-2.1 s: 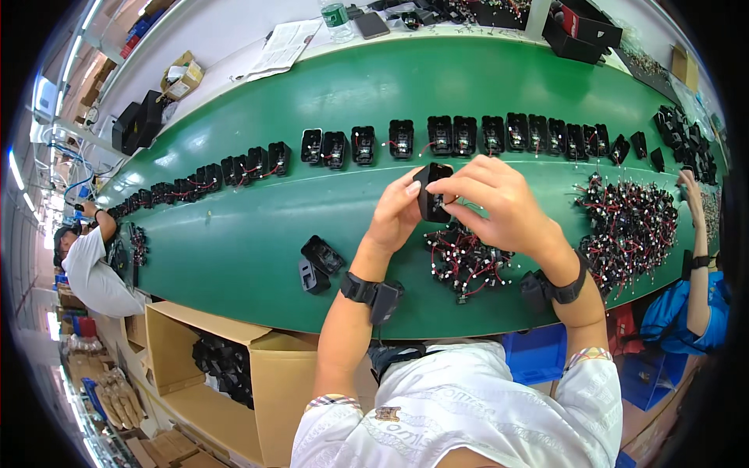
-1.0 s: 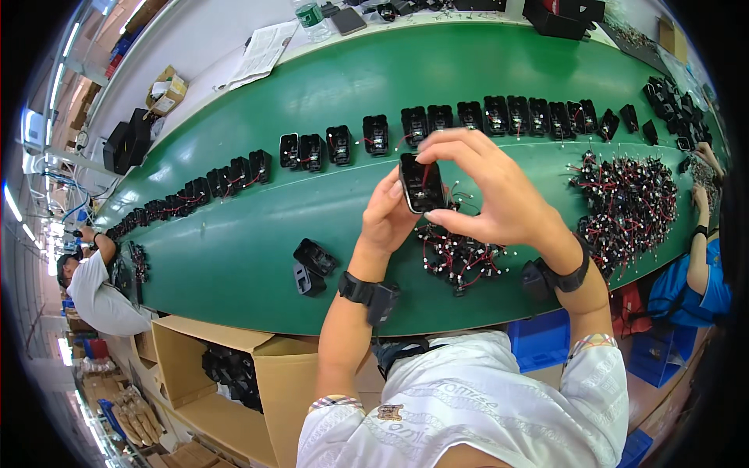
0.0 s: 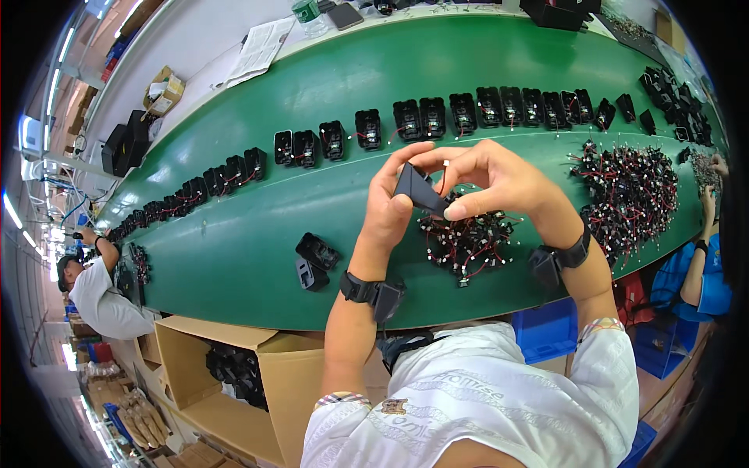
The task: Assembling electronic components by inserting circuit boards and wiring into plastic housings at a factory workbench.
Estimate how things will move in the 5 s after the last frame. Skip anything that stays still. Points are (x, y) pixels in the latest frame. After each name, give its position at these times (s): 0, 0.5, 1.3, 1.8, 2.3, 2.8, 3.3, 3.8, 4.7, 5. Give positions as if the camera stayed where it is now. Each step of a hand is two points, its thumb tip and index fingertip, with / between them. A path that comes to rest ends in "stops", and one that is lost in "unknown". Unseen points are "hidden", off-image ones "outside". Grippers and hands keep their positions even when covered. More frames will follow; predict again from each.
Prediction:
black plastic housing: (421, 191) (519, 117) (616, 115) (620, 117) (627, 120) (638, 126) stops
black plastic housing: (317, 250) (317, 250) (317, 250) (317, 250) (317, 250) (317, 250) (330, 252) (327, 217) (394, 177) (398, 183)
small circuit board with red wires: hidden hidden hidden hidden hidden hidden hidden (414, 185) (463, 186) (465, 185)
left hand: (410, 201)/(428, 142) (378, 157)/(401, 158) (407, 170)/(412, 171) (413, 171)/(418, 171) (417, 173)/(422, 174) (415, 174)/(418, 173) (345, 247)/(319, 223) (344, 218)/(322, 195) (401, 175)/(395, 163) (414, 186)/(396, 154)
right hand: (450, 218)/(442, 202) (502, 158)/(497, 136) (616, 131)/(613, 121) (595, 134)/(596, 100) (603, 122)/(584, 87) (477, 260)/(462, 207) (406, 248)/(401, 216) (406, 208)/(407, 180) (455, 200)/(443, 182) (454, 199)/(446, 181)

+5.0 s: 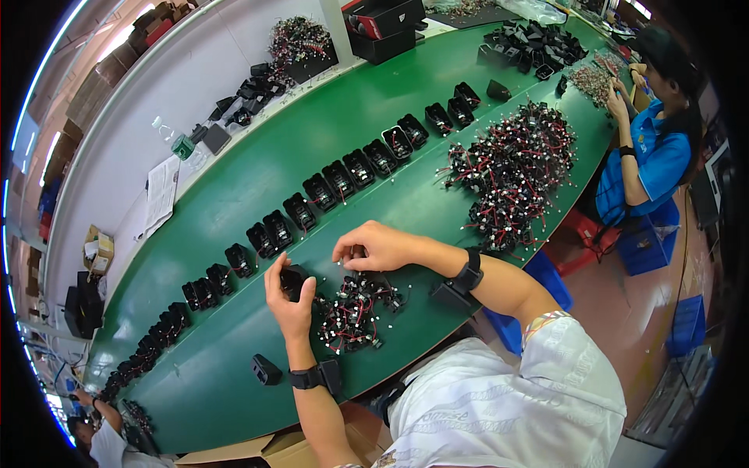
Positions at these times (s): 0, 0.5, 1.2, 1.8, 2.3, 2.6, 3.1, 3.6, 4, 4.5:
black plastic housing: (293, 282) (299, 281) (303, 282) (301, 284) (304, 279) (305, 278) (307, 278) stops
small circuit board with red wires: (353, 253) (356, 261) (354, 272) (356, 263) (354, 271) (353, 264) (353, 275) (352, 271) (353, 279) (338, 266)
left hand: (310, 276)/(286, 256) (320, 281)/(286, 251) (321, 282)/(291, 253) (322, 283)/(287, 253) (327, 284)/(287, 255) stops
right hand: (350, 269)/(336, 258) (357, 273)/(352, 266) (349, 282)/(341, 270) (350, 278)/(342, 269) (351, 283)/(347, 278) (348, 282)/(344, 276) (351, 291)/(349, 283) (348, 289)/(344, 279) (353, 300)/(349, 284) (339, 277)/(337, 266)

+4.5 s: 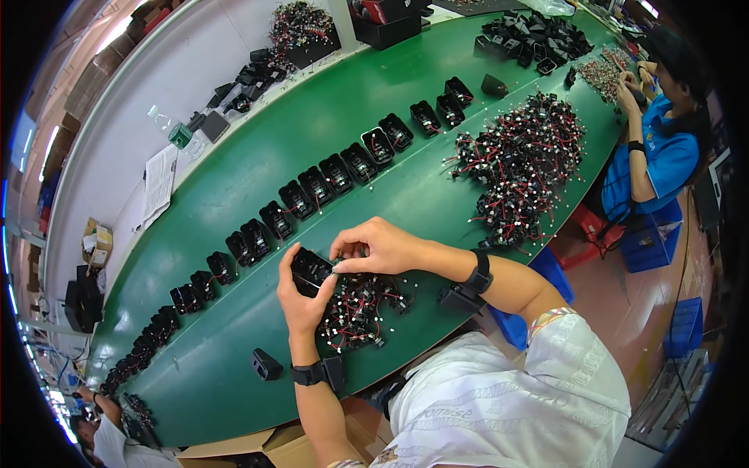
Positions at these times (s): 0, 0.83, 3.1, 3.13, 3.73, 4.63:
black plastic housing: (311, 270) (316, 272) (319, 268) (320, 268) (319, 268) (331, 272)
small circuit board with red wires: (339, 260) (331, 260) (338, 268) (339, 267) (337, 260) (342, 277)
left hand: (332, 277)/(298, 247) (341, 280)/(305, 246) (342, 275)/(309, 244) (342, 275)/(309, 243) (339, 275)/(308, 245) (367, 288)/(326, 247)
right hand: (340, 271)/(338, 259) (340, 260)/(338, 252) (345, 265)/(343, 260) (345, 265)/(343, 260) (346, 262)/(345, 258) (356, 275)/(353, 269)

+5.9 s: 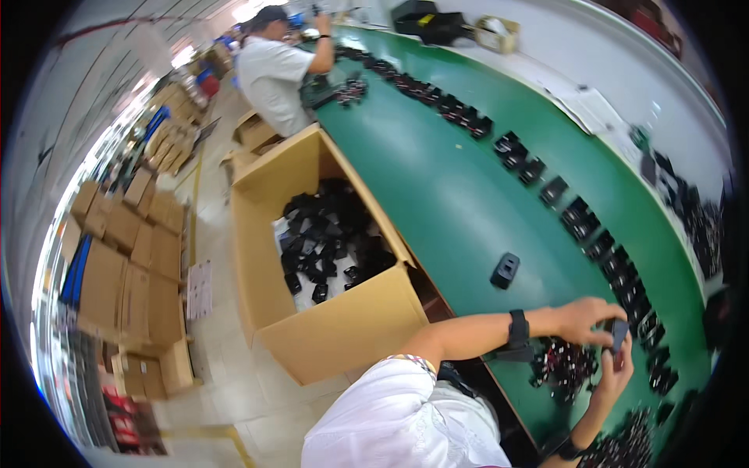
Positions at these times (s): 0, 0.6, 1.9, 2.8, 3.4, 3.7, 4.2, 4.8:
black plastic housing: (616, 333) (630, 326) (665, 395) (664, 388) stops
black plastic housing: (504, 270) (504, 270) (504, 270) (504, 270) (504, 270) (504, 270) (504, 270) (476, 274)
left hand: (605, 347)/(619, 316) (591, 300)/(596, 290) (588, 284)/(588, 283) (587, 284)/(585, 290) (590, 287)/(587, 293) (587, 284)/(583, 289) (505, 269)/(515, 243) (479, 279)/(484, 254)
right hand: (606, 352)/(615, 335) (619, 347)/(633, 335) (664, 397)/(668, 391) (668, 359)/(677, 351) (668, 354)/(679, 344) (605, 349)/(621, 335) (582, 346)/(591, 336) (588, 376)/(603, 361)

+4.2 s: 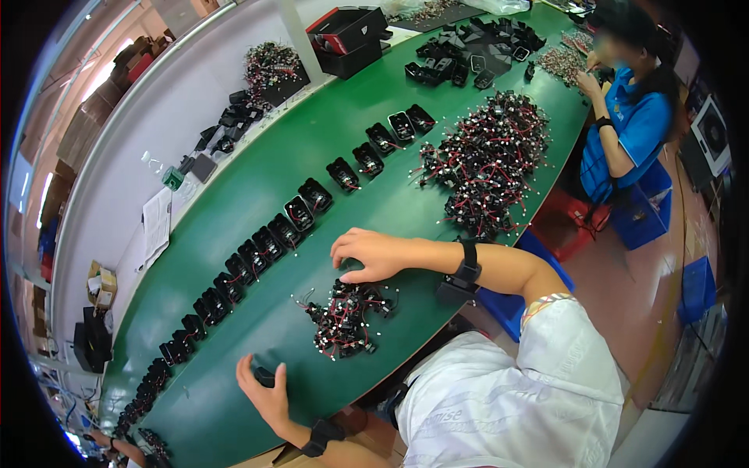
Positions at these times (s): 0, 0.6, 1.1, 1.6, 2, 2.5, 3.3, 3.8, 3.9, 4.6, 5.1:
black plastic housing: (266, 376) (277, 400) (259, 319) (279, 286) (278, 290) (291, 289) (285, 289) (284, 292) (285, 291) (289, 288) (301, 287)
small circuit board with red wires: hidden hidden (347, 275) (313, 262) (344, 247) (429, 237) (368, 234) (327, 260) (334, 265) (328, 265) (325, 266)
left hand: (275, 368)/(250, 359) (285, 393)/(262, 387) (235, 314)/(247, 295) (287, 301)/(272, 258) (291, 303)/(276, 265) (299, 302)/(284, 264) (299, 302)/(282, 264) (298, 309)/(282, 261) (295, 310)/(281, 261) (280, 302)/(290, 270) (317, 308)/(296, 263)
right hand: (347, 282)/(340, 266) (379, 271)/(363, 252) (353, 286)/(341, 273) (321, 270)/(313, 263) (349, 242)/(339, 236) (434, 237)/(421, 232) (372, 236)/(366, 230) (329, 258)/(325, 250) (328, 256)/(326, 251) (331, 263)/(327, 261) (330, 267)/(330, 264)

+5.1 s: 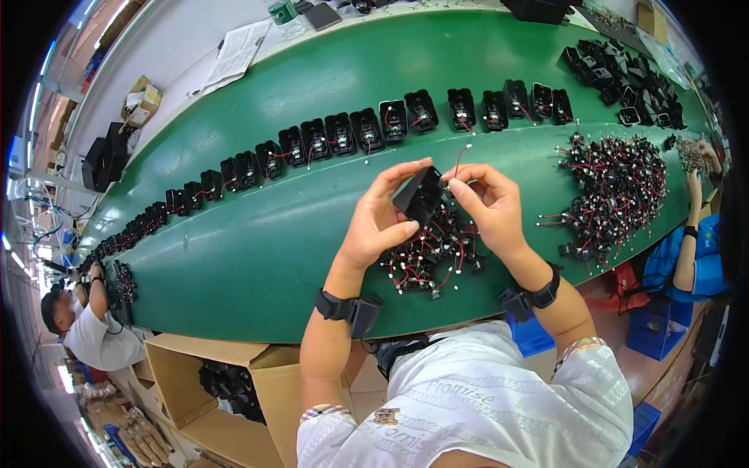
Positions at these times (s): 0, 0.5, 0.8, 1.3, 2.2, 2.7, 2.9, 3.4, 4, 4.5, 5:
black plastic housing: (419, 195) (421, 207) (429, 208) (424, 201) (428, 195) (430, 190) (432, 196) (438, 198) (423, 184) (438, 192) (441, 193)
left hand: (419, 226)/(418, 162) (436, 240)/(425, 169) (432, 246)/(422, 172) (424, 239)/(420, 170) (424, 236)/(435, 178) (428, 222)/(426, 185) (431, 228)/(433, 186) (440, 233)/(444, 187) (422, 189)/(411, 156) (432, 191)/(424, 160) (430, 185)/(430, 162)
right hand: (452, 188)/(452, 185) (445, 188)/(450, 186) (445, 188)/(446, 190) (442, 187)/(439, 180) (445, 182)/(438, 156) (447, 182)/(447, 164) (450, 181)/(450, 165) (455, 186)/(458, 174) (446, 206)/(438, 182) (453, 221)/(451, 208) (459, 221)/(461, 211)

